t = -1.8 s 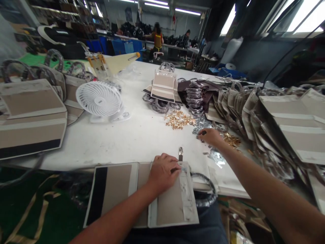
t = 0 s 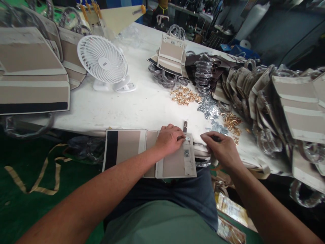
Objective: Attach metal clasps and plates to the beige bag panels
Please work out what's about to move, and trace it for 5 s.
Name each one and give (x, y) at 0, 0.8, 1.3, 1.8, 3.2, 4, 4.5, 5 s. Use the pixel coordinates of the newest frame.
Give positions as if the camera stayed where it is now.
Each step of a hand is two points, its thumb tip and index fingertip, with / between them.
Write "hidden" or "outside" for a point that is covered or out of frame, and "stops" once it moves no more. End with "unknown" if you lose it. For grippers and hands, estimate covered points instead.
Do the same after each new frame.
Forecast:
beige and burgundy bag panel with handles: (150, 150) (152, 149) (154, 157) (154, 157) (149, 164) (154, 155) (154, 155) (154, 152)
dark-handled hand tool: (215, 138) (201, 132) (198, 131) (194, 125) (193, 132) (206, 145) (205, 144) (201, 141)
left hand: (184, 139)/(183, 139) (184, 138)/(185, 139) (185, 135)/(178, 137) (186, 136)/(178, 133) (181, 143)/(178, 132) (181, 181)/(189, 156) (179, 179)/(191, 156) (179, 177)/(191, 154)
right hand: (201, 135)/(201, 140) (216, 117)/(216, 130) (197, 114)/(198, 130) (184, 118)/(191, 134) (192, 120)/(192, 137) (216, 126)/(216, 142) (222, 127)/(221, 139) (215, 124)/(216, 138)

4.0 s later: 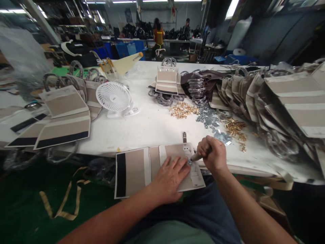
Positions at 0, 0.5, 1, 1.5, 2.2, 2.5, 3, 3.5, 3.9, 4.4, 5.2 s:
beige and burgundy bag panel with handles: (157, 169) (158, 169) (158, 167) (157, 168) (156, 169) (157, 169) (153, 174) (176, 214) (199, 206) (190, 177) (183, 168)
dark-handled hand tool: (201, 155) (204, 154) (197, 152) (190, 150) (195, 154) (196, 156) (245, 192) (258, 181) (273, 169) (236, 173) (211, 175)
left hand: (186, 195)/(191, 167) (184, 194)/(193, 167) (184, 192)/(193, 166) (183, 192)/(192, 167) (183, 195)/(192, 168) (183, 194)/(192, 168) (183, 189)/(192, 173) (146, 202)/(152, 163) (178, 188)/(176, 162) (166, 143)/(182, 147) (164, 144)/(178, 148)
right hand: (206, 136)/(210, 151) (216, 135)/(220, 147) (206, 134)/(210, 147) (180, 142)/(187, 156) (198, 139)/(203, 155) (192, 143)/(197, 158) (256, 169)/(247, 177) unknown

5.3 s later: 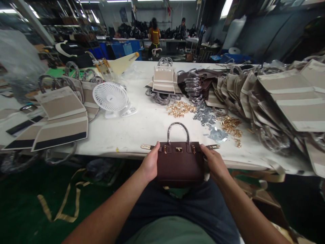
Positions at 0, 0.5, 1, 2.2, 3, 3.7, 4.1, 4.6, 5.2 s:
beige and burgundy bag panel with handles: (180, 164) (174, 163) (175, 165) (175, 163) (178, 155) (263, 237) (201, 168) (203, 165) (207, 167)
dark-handled hand tool: (206, 171) (209, 168) (187, 130) (172, 133) (192, 134) (258, 137) (185, 137) (184, 138) (193, 142)
left hand: (161, 142)/(175, 145) (166, 145)/(167, 146) (172, 145)/(164, 144) (168, 142)/(165, 144) (179, 140)/(176, 146) (182, 180)/(182, 137) (175, 165)/(177, 165) (178, 166)/(181, 167) (180, 161)/(182, 162)
right hand: (201, 146)/(198, 154) (197, 142)/(198, 146) (188, 106)/(187, 112) (165, 116)/(169, 122) (171, 162)/(176, 150) (234, 158)/(221, 149) (180, 148)/(181, 147) (178, 146)/(180, 146) (194, 126)/(197, 138)

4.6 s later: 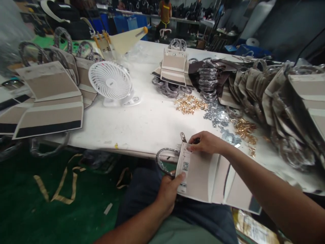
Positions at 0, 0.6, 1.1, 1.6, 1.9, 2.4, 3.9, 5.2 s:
beige and burgundy bag panel with handles: (218, 178) (222, 181) (226, 177) (223, 177) (215, 186) (228, 185) (224, 182) (217, 188)
dark-handled hand tool: (196, 141) (215, 153) (198, 162) (189, 156) (193, 160) (201, 155) (199, 156) (194, 146)
left hand: (188, 175)/(189, 174) (190, 168)/(190, 169) (189, 167)/(189, 169) (189, 169)/(189, 173) (189, 168)/(190, 171) (190, 171)/(189, 171) (184, 163)/(188, 149) (183, 155)/(185, 148)
right hand: (188, 150)/(190, 149) (220, 133)/(220, 148) (190, 152)/(196, 167) (175, 150)/(186, 165) (198, 151)/(204, 169) (195, 155)/(194, 153) (200, 153)/(197, 152) (191, 151)/(188, 152)

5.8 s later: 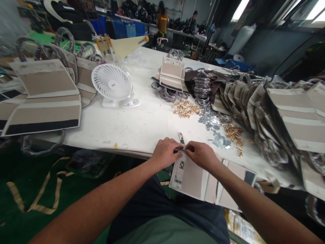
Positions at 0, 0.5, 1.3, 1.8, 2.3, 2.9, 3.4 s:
dark-handled hand tool: (190, 148) (192, 151) (212, 149) (208, 145) (199, 136) (193, 135) (197, 140)
left hand: (181, 154)/(183, 148) (185, 148)/(181, 146) stops
right hand: (188, 150)/(187, 151) (188, 150)/(188, 151) (217, 137)/(213, 147) (221, 131)/(217, 142) (191, 129)/(195, 142) (185, 129)/(190, 140) (194, 130)/(198, 141)

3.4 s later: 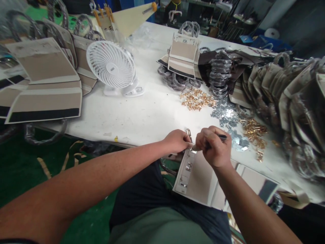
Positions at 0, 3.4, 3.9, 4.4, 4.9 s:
beige and burgundy bag panel with handles: (216, 184) (186, 50) stops
beige bag panel with handles: (46, 80) (5, 150) (136, 179) (150, 160) (150, 164)
right hand: (206, 130)/(210, 144) (117, 143)/(134, 113) (176, 227)/(174, 226) (204, 175)/(195, 187) (199, 189)/(195, 199)

